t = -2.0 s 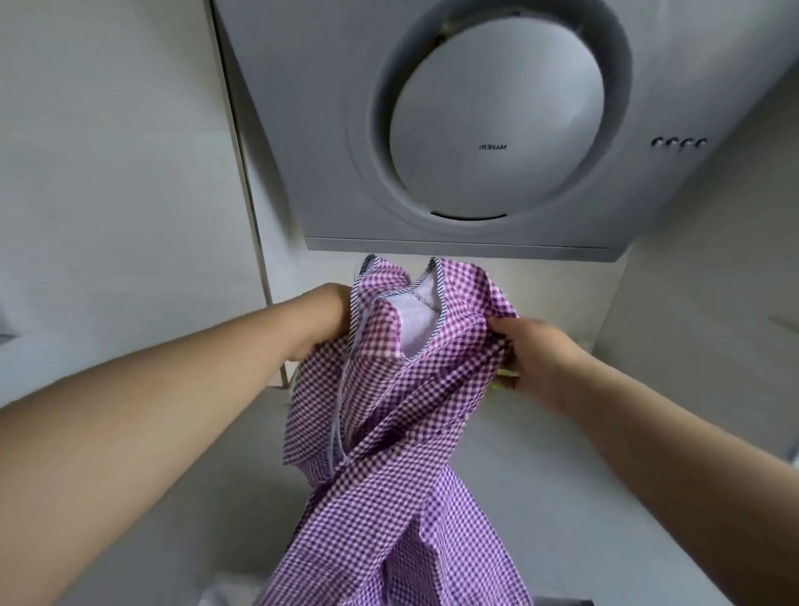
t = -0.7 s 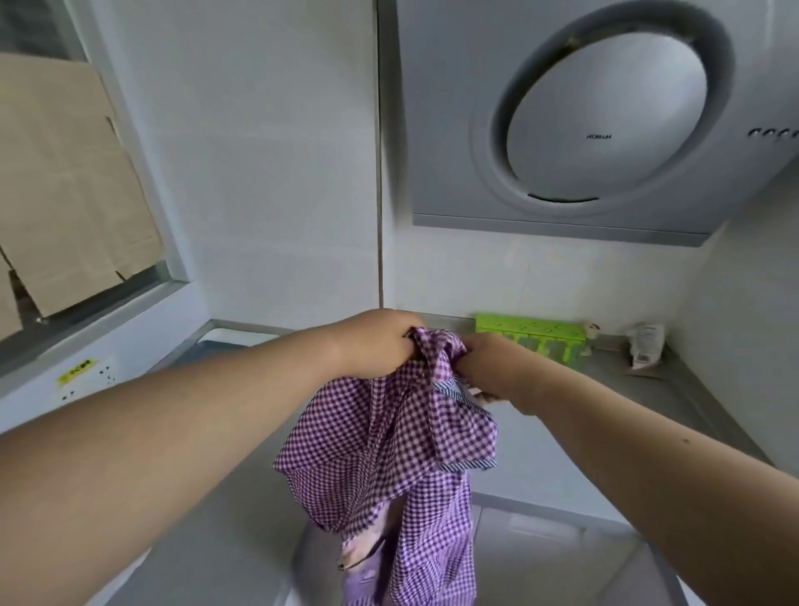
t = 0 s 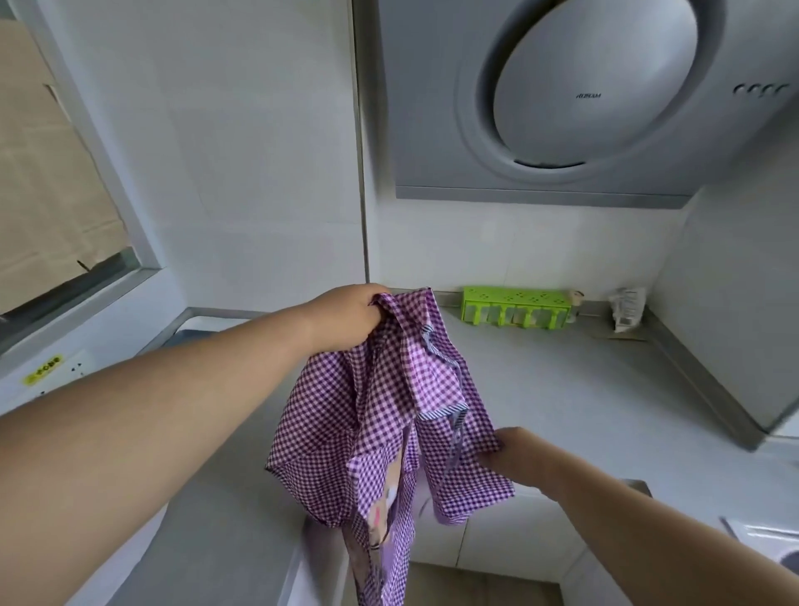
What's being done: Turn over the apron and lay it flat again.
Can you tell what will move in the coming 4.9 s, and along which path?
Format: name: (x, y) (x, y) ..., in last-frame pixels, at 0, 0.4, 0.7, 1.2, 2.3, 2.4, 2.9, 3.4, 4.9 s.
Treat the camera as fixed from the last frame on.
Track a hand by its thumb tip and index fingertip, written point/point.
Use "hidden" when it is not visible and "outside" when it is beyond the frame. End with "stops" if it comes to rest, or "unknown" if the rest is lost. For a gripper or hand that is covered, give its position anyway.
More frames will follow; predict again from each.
purple gingham long-sleeved apron: (385, 422) (402, 420) (441, 406) (536, 403) (526, 405) (525, 403) (519, 397) (510, 395) (514, 391)
left hand: (383, 302)/(402, 313) (391, 311)/(402, 315) (438, 314)/(447, 321) (508, 329)/(510, 343) (462, 322)/(453, 335) (474, 330)/(462, 342) (459, 367)/(447, 384) (418, 351)/(416, 358) (393, 387)/(377, 350)
right hand: (480, 455)/(483, 453) (555, 387)/(561, 412) (616, 356)/(646, 378) (628, 325)/(626, 320) (512, 374)/(536, 361) (504, 371)/(540, 358) (501, 371)/(543, 355) (500, 370)/(543, 353) (473, 381)/(494, 355)

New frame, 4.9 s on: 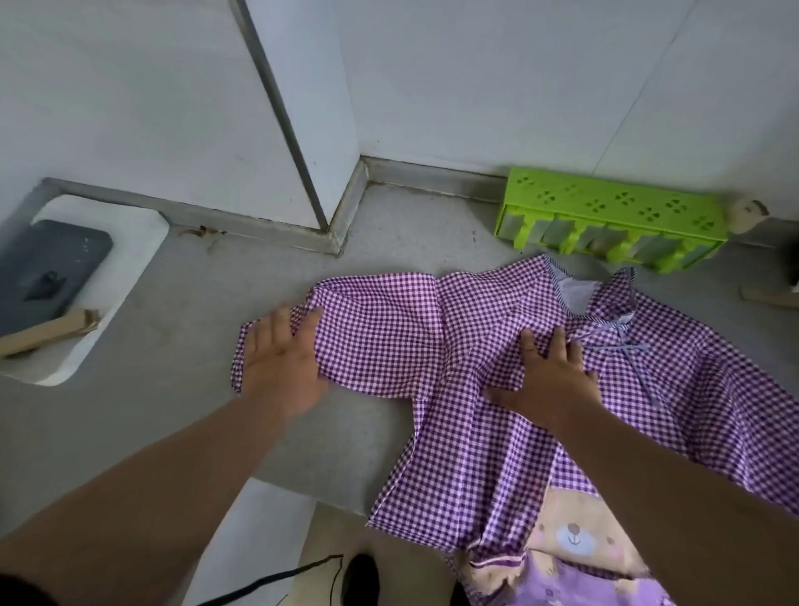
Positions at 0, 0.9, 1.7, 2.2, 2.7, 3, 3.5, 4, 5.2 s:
purple gingham long-sleeved apron: (549, 425) (520, 412) (528, 408) (506, 413) (506, 422) (511, 424) (519, 425) (521, 419) (500, 407)
left hand: (336, 378)/(314, 306) (260, 357)/(271, 293) (401, 432)/(402, 381) (371, 437)/(356, 359) (360, 466)/(393, 360) (404, 465)/(411, 364) (457, 427)/(462, 333) (493, 407)/(463, 320) (418, 375)/(415, 316)
right hand: (478, 387)/(531, 324) (466, 384)/(521, 322) (495, 362)/(522, 314) (513, 435)/(549, 359) (566, 486)/(588, 400) (638, 453)/(631, 402) (668, 468)/(712, 413) (672, 457)/(714, 401) (480, 366)/(491, 304)

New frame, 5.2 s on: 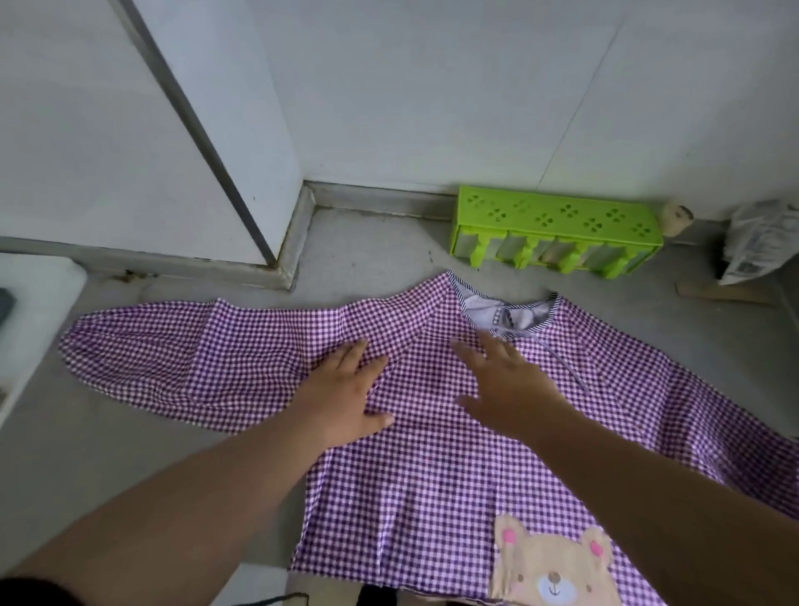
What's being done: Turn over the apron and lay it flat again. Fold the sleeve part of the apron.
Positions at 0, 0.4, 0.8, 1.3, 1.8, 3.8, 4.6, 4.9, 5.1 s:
purple gingham long-sleeved apron: (481, 437) (467, 432) (462, 425) (462, 426) (438, 427) (466, 429) (484, 440) (489, 433) (486, 431)
left hand: (394, 412)/(383, 348) (337, 413)/(309, 338) (316, 464)/(338, 426) (302, 410)/(284, 402) (317, 449)/(326, 345) (383, 420)/(393, 377) (438, 420)/(458, 363) (454, 421)/(496, 366) (463, 410)/(470, 349)
right hand: (456, 397)/(460, 330) (428, 425)/(440, 337) (426, 417)/(436, 330) (425, 424)/(434, 327) (426, 420)/(447, 341) (491, 376)/(485, 359) (541, 394)/(562, 401) (508, 371)/(480, 319) (514, 381)/(485, 344)

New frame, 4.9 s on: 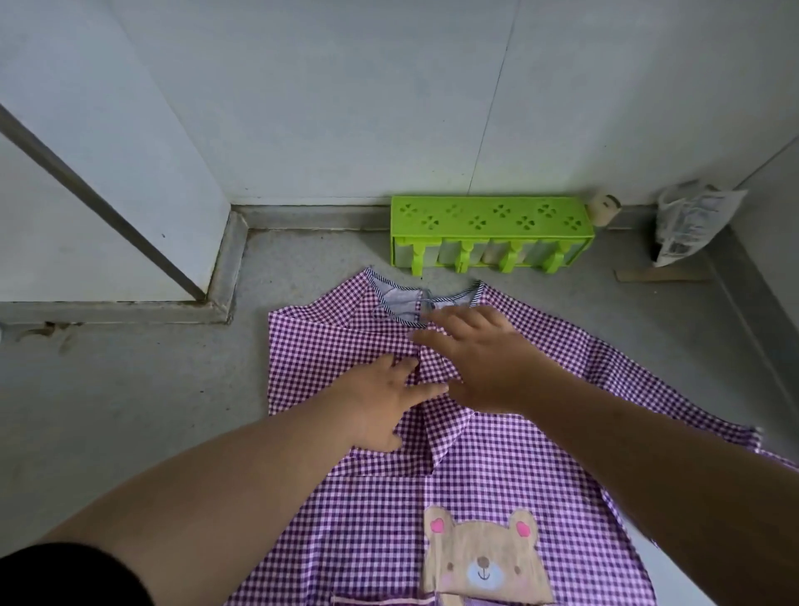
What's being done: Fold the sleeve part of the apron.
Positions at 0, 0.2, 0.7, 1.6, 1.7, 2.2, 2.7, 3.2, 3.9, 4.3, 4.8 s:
purple gingham long-sleeved apron: (437, 450) (437, 447) (440, 445) (440, 440) (440, 441) (433, 445) (424, 446) (389, 463) (421, 446) (435, 451) (429, 449)
left hand: (404, 440)/(442, 378) (413, 428)/(416, 362) (419, 448)/(437, 358) (415, 451)/(433, 360) (415, 451)/(433, 360) (381, 414)/(370, 347) (295, 409)/(286, 422) (336, 430)/(337, 383) (431, 447)/(446, 404) (437, 455)/(456, 405) (431, 456)/(450, 407)
right hand: (450, 384)/(417, 334) (460, 391)/(430, 356) (472, 358)/(494, 330) (456, 318)/(472, 324) (465, 298)/(470, 304) (411, 431)/(432, 368) (405, 436)/(419, 353) (412, 441)/(422, 370) (708, 508)/(704, 547) (705, 498)/(706, 487) (723, 444)/(672, 446)

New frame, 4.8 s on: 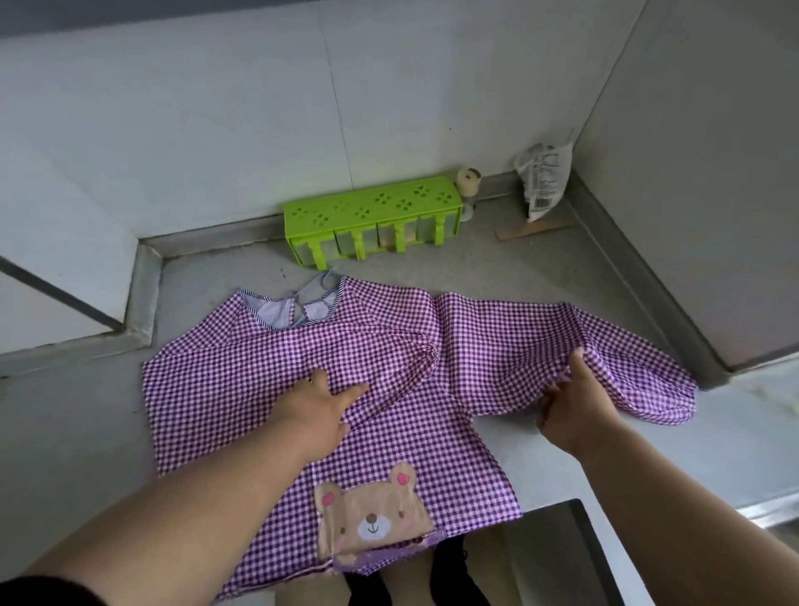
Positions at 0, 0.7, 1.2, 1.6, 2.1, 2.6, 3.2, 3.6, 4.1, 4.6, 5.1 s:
purple gingham long-sleeved apron: (343, 412) (328, 431) (319, 439) (322, 436) (321, 438) (318, 440) (328, 440) (326, 431) (319, 400) (313, 402) (303, 418)
left hand: (351, 420)/(363, 375) (330, 403)/(329, 380) (257, 362)/(239, 343) (292, 352)/(277, 327) (311, 353)/(316, 340) (187, 421)/(191, 439) (215, 421)/(184, 415) (199, 407)/(203, 405) (203, 365)/(180, 322) (221, 401)/(225, 365) (186, 470)/(185, 413)
right hand: (572, 349)/(538, 361) (348, 384)/(351, 397) (352, 465)/(343, 385) (354, 468)/(347, 396) (357, 465)/(340, 395) (339, 459)/(314, 360) (375, 391)/(384, 343) (378, 384)/(394, 324) (365, 336)/(381, 280) (319, 401)/(312, 345) (287, 530)/(276, 452)

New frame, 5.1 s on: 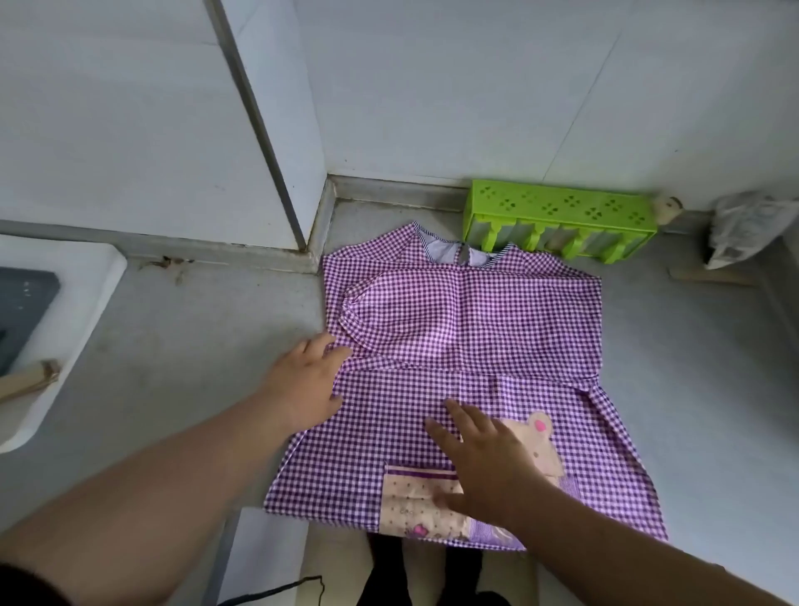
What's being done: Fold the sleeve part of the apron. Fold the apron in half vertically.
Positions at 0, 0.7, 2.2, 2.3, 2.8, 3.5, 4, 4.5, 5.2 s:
purple gingham long-sleeved apron: (462, 387) (467, 411) (461, 524) (463, 545) (449, 579) (450, 598) outside (476, 518) (473, 578)
left hand: (343, 396)/(349, 345) (303, 515)/(277, 507) (304, 526)/(316, 525) (270, 473)/(320, 528) (296, 515)/(299, 493) (307, 573)/(343, 547) outside (269, 461)/(273, 441) (361, 578)/(352, 549)
right hand: (431, 486)/(429, 410) (485, 485)/(500, 423) (646, 573)/(629, 584) (687, 554)/(646, 572) outside outside outside outside outside

